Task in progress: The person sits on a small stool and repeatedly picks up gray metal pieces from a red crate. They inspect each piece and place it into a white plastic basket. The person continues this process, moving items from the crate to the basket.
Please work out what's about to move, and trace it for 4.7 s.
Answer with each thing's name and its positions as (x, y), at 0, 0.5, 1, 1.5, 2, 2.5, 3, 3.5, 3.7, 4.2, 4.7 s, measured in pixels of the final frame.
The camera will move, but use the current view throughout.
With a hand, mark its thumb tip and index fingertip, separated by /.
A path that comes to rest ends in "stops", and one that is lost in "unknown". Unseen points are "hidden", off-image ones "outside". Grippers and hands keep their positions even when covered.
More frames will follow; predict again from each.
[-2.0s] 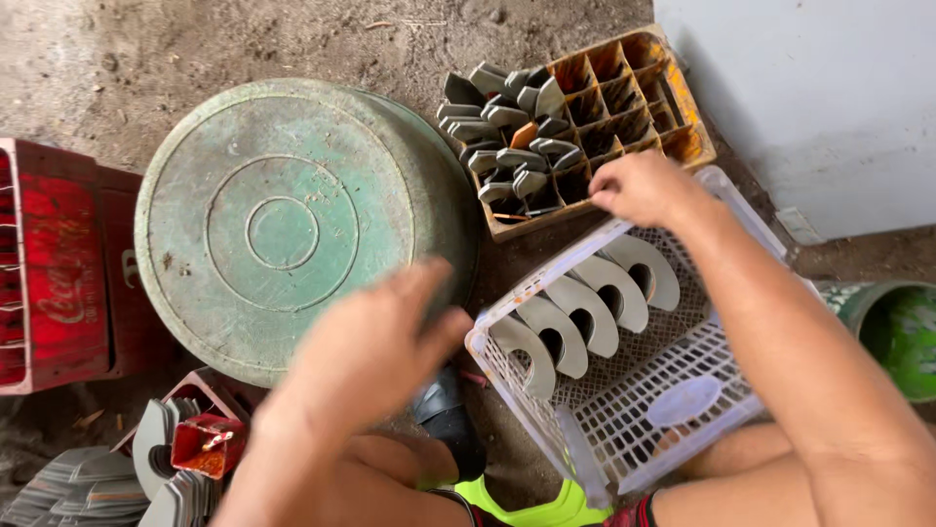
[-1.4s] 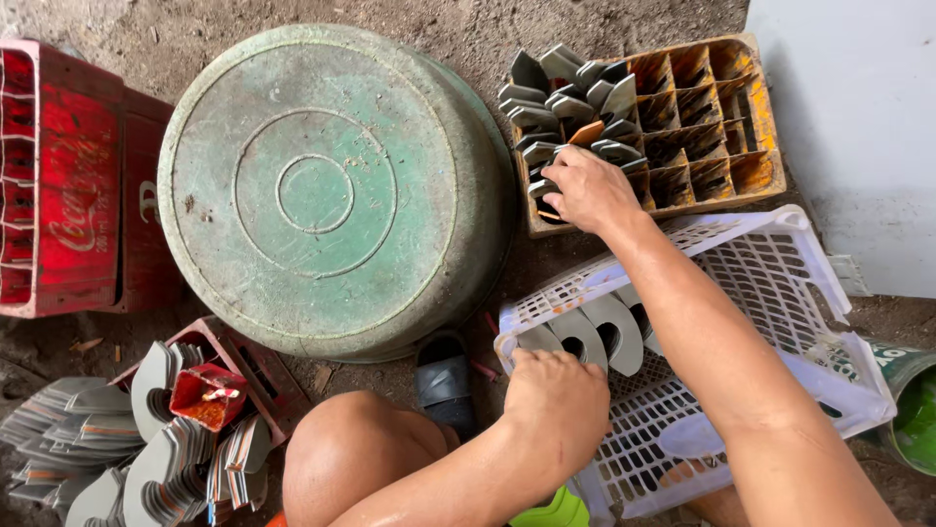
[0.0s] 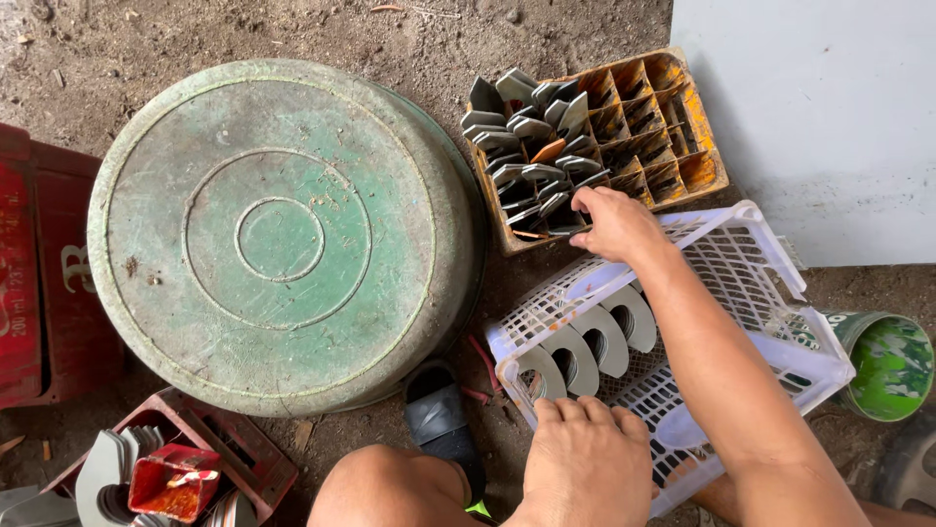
gray curved metal piece: (560, 218) (560, 218) (560, 218) (565, 209) (535, 227) (543, 212) (589, 172) (803, 341) (817, 358) (813, 360) (835, 379)
left hand: (642, 487)/(599, 415) (649, 492)/(602, 408) (648, 495)/(600, 411) (628, 476)/(581, 407) (619, 475)/(570, 417) (589, 429)/(543, 383) (624, 370)/(564, 295) (664, 393)/(681, 296) (689, 410)/(710, 330) (705, 404)/(732, 337) (737, 382)/(799, 465)
right hand: (575, 244)/(580, 208) (567, 231)/(568, 199) (569, 229)/(568, 198) (575, 200)/(585, 192) (532, 251)/(528, 222) (523, 230)/(529, 209) (636, 74)/(544, 126) outside/(779, 286) outside/(768, 309) (926, 227)/(785, 318) (885, 392)/outside

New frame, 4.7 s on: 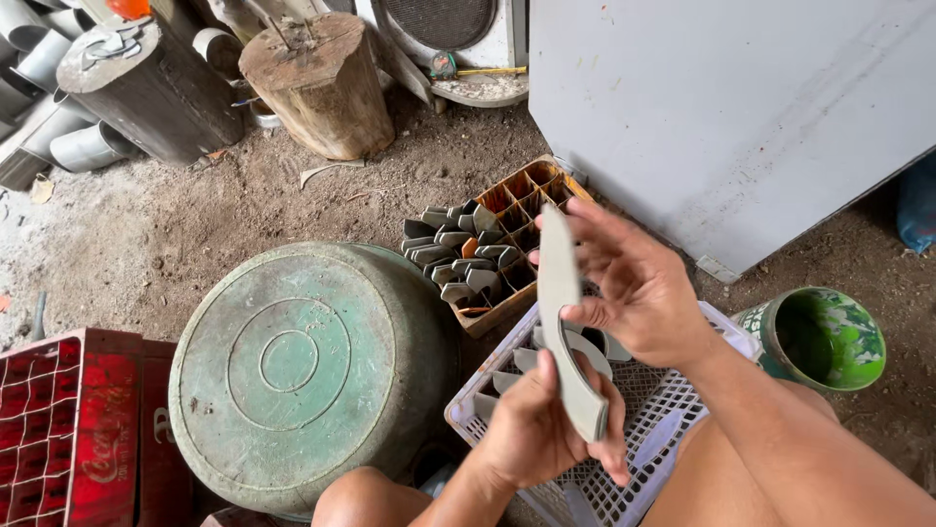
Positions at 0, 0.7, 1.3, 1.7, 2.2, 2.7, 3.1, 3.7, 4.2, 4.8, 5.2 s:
gray curved metal piece: (559, 319) (556, 326) (552, 317) (555, 312) (548, 312) (560, 341) (561, 349) (547, 328) (547, 329) (546, 336) (559, 338)
left hand: (537, 346)/(593, 393) (550, 341)/(581, 339) (548, 330)/(579, 340) (552, 333)/(573, 325) (546, 324)/(568, 336) (569, 350)/(585, 371) (576, 369)/(585, 367) (547, 337)/(566, 341) (541, 332)/(571, 349) (554, 360)/(573, 364) (529, 349)/(566, 367)
right hand: (566, 314)/(572, 206) (549, 327)/(551, 215) (546, 318)/(552, 220) (558, 287)/(541, 244) (551, 273)/(541, 247) (549, 333)/(529, 238) (554, 339)/(533, 244) (537, 316)/(535, 261) (542, 300)/(533, 242) (543, 333)/(531, 241) (547, 345)/(544, 247)

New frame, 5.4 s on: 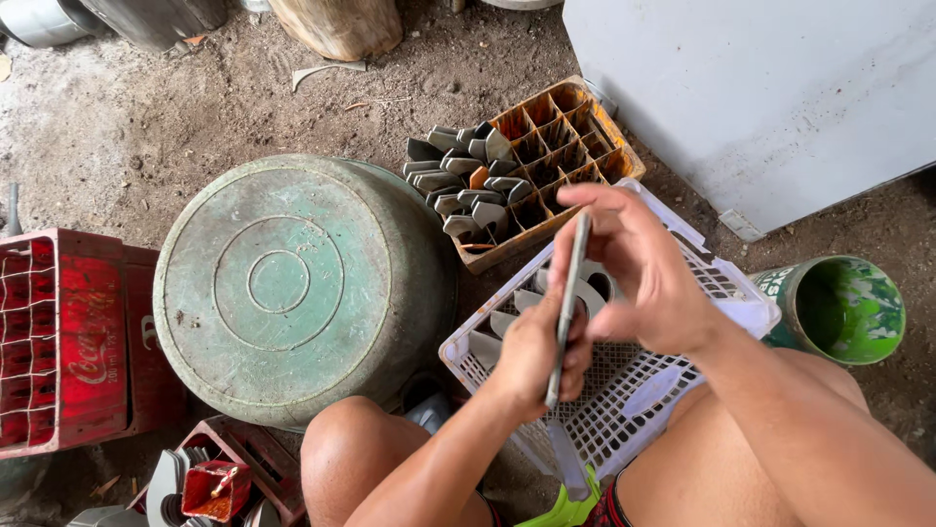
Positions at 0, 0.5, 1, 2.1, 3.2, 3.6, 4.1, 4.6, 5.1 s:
gray curved metal piece: (567, 305) (573, 294) (363, 233) (365, 239) (547, 287) (563, 287) (564, 290) (569, 296) (582, 312)
gray curved metal piece: (488, 215) (488, 215) (492, 206) (472, 221) (577, 280) (587, 284) (583, 288) (581, 295) (594, 311)
left hand: (552, 279)/(572, 335) (568, 309)/(578, 299) (375, 242)/(380, 207) (376, 254)/(373, 213) (547, 302)/(545, 268) (568, 301)/(561, 262) (568, 299)/(561, 256) (576, 306)/(571, 273) (589, 312)/(591, 305)
right hand: (615, 305)/(589, 221) (609, 157)/(588, 228) (492, 231)/(514, 213) (494, 230)/(497, 210) (592, 269)/(567, 209) (590, 273)/(570, 216) (589, 275)/(567, 220) (582, 277)/(566, 227) (591, 307)/(571, 206)

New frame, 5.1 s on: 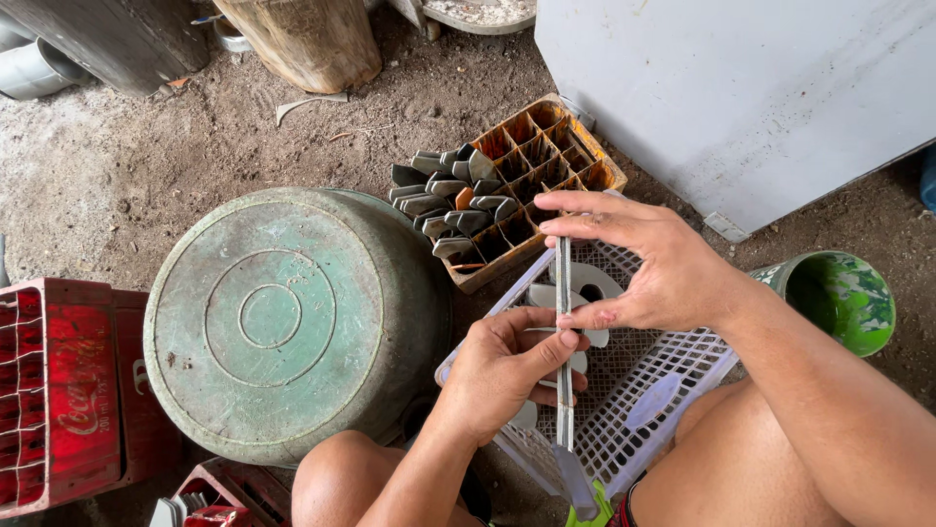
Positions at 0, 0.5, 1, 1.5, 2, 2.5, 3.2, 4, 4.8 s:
gray curved metal piece: (560, 334) (561, 331) (550, 314) (557, 314) (563, 320) (578, 329) (552, 301) (559, 299) (569, 301)
gray curved metal piece: (569, 334) (569, 331) (560, 314) (564, 314) (570, 320) (587, 328) (555, 301) (562, 299) (577, 301)
left hand: (568, 333)/(572, 325) (568, 328)/(576, 322) (564, 323)/(559, 308) (583, 347)/(587, 335) (585, 349)/(590, 326) (549, 315)/(585, 359) (497, 293)/(568, 317) (500, 289)/(576, 337) (535, 283)/(568, 325)
right hand: (568, 329)/(539, 231) (567, 322)/(544, 219) (556, 286)/(530, 250) (555, 292)/(535, 206) (550, 327)/(520, 216) (608, 169)/(591, 252) (613, 155)/(568, 229) (601, 144)/(584, 215) (636, 145)/(584, 236)

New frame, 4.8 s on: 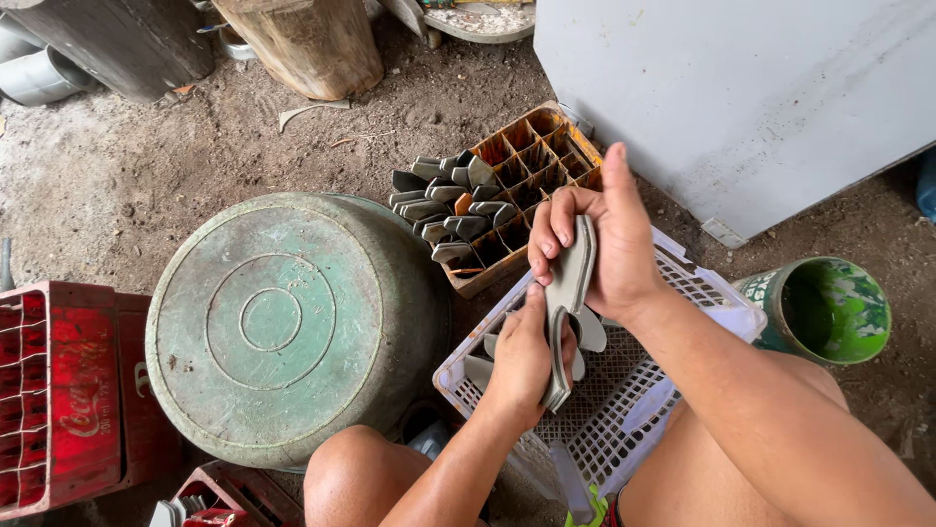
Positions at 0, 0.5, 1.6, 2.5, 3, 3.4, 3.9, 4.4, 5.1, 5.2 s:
gray curved metal piece: (565, 305) (543, 299) (558, 296) (551, 296) (553, 296) (549, 295) (514, 311) stops
gray curved metal piece: (572, 305) (550, 299) (558, 296) (551, 296) (553, 296) (549, 295) (514, 311) stops
orange and gray curved piece: (467, 271) (467, 271) (467, 271) (467, 271) (467, 271) (467, 271) (467, 271) (459, 254) (448, 255) (447, 258)
left hand: (532, 287)/(565, 328) (522, 278)/(555, 321) (428, 376)/(394, 372) (444, 406)/(410, 387) (446, 410)/(410, 397) (450, 417)/(413, 394) (474, 427)/(442, 387) (495, 439)/(455, 394) stops
right hand: (628, 152)/(579, 241) (588, 168)/(546, 213) (580, 304)/(582, 284) (570, 307)/(574, 290) (574, 307)/(578, 287) (569, 308)/(577, 287) (499, 256)/(503, 243) (467, 254)/(477, 251) (455, 258)/(451, 238) (455, 266)/(456, 239)

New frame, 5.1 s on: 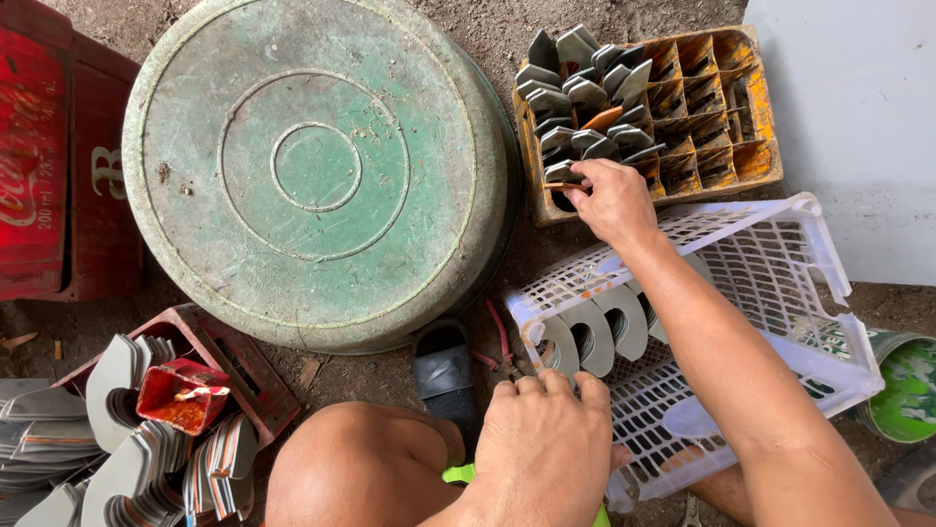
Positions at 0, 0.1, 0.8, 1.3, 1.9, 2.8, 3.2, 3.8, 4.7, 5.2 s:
orange and gray curved piece: (563, 184) (557, 187) (556, 190) (545, 177) (551, 170) outside outside outside (876, 412) (854, 384)
left hand: (625, 463)/(568, 381) (625, 460)/(569, 380) (625, 460)/(572, 379) (630, 441)/(570, 384) (618, 418)/(562, 376) (724, 424)/(769, 349) (770, 449)/(810, 361) (906, 526)/(874, 431) (798, 398)/(780, 359) (771, 380)/(739, 321)
right hand: (567, 191)/(572, 164) (560, 199)/(572, 167) (558, 199)/(554, 189) (542, 186)/(552, 183) (560, 195)/(547, 154) outside/(891, 319) outside/(895, 300) outside (829, 377)/(909, 245) (887, 361)/(869, 276)

